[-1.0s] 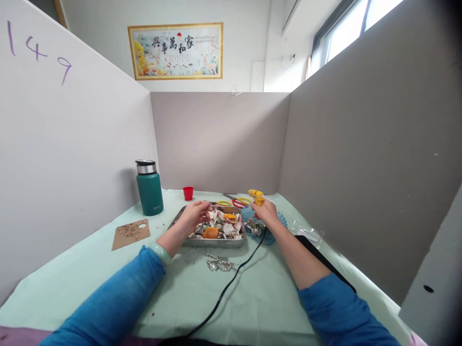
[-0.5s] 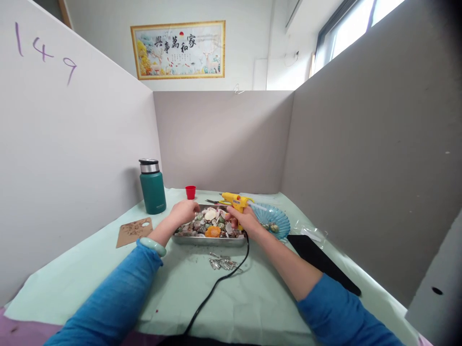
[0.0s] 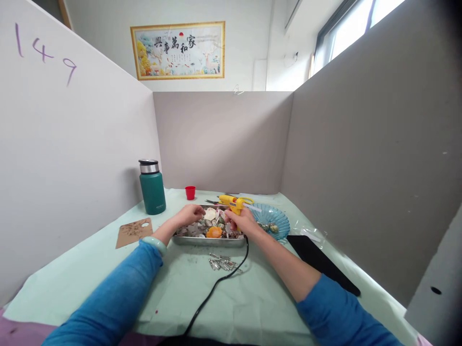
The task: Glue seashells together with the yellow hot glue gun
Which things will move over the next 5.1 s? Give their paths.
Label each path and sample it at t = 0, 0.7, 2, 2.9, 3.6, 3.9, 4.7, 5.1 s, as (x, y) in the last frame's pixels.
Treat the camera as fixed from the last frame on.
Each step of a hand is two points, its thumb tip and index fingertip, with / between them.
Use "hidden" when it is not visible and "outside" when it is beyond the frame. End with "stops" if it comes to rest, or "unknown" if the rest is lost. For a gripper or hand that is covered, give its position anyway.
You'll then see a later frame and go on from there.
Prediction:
small white seashell: hidden hidden hidden (218, 213) (221, 214) (220, 213) (208, 202) (207, 202)
left hand: (200, 219)/(204, 216) (206, 217)/(207, 212) (198, 229)/(202, 229) (221, 220)/(216, 217) (221, 216)/(220, 213) (222, 216)/(220, 213) (211, 204)/(210, 203) (210, 203)/(208, 202)
right hand: (224, 212)/(227, 216) (224, 212)/(227, 215) (223, 213)/(226, 216) (224, 214)/(227, 211) (225, 213)/(228, 208) (223, 214)/(226, 209) (225, 212)/(227, 225) (224, 214)/(226, 226)

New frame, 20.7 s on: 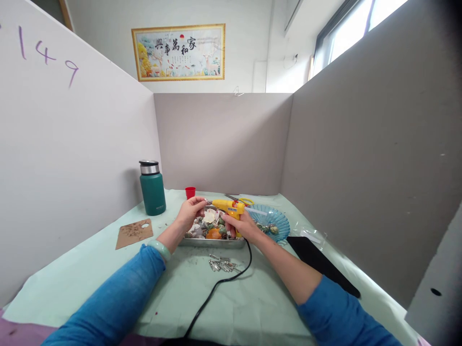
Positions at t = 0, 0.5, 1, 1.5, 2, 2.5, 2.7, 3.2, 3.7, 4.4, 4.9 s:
yellow hot glue gun: (232, 208) (232, 208) (229, 208) (223, 216) (239, 201) (237, 201) (235, 201) stops
small white seashell: (206, 200) (207, 200) (213, 209) (208, 203) (216, 206) (218, 211) stops
left hand: (209, 203)/(205, 202) (210, 203)/(206, 203) (216, 213)/(212, 212) (211, 207)/(207, 206) (219, 209)/(216, 210) (222, 214)/(217, 214) (222, 216)/(217, 215) (222, 215)/(217, 215) (220, 213)/(218, 213) (218, 215)/(218, 215) (218, 217)/(219, 218)
right hand: (223, 216)/(228, 227) (223, 216)/(228, 227) (223, 225)/(224, 220) (224, 231)/(223, 222) (228, 208)/(231, 206) (224, 213)/(229, 209) (223, 214)/(227, 210) (223, 211)/(227, 209) (223, 211)/(228, 209) (223, 214)/(227, 210) (223, 215)/(228, 212)

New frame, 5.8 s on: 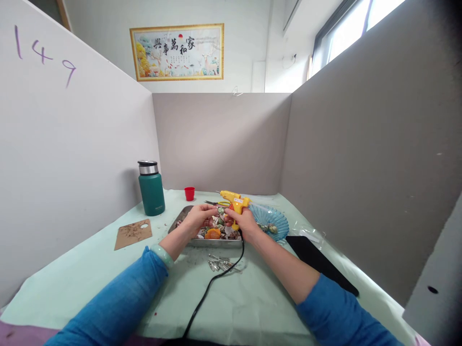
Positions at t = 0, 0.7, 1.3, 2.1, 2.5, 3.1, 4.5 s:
left hand: (220, 211)/(217, 212) (219, 213)/(219, 213) (223, 215)/(217, 216) (222, 217)/(217, 216) (223, 217)/(217, 216) (215, 208)/(210, 208) (212, 209)/(209, 206)

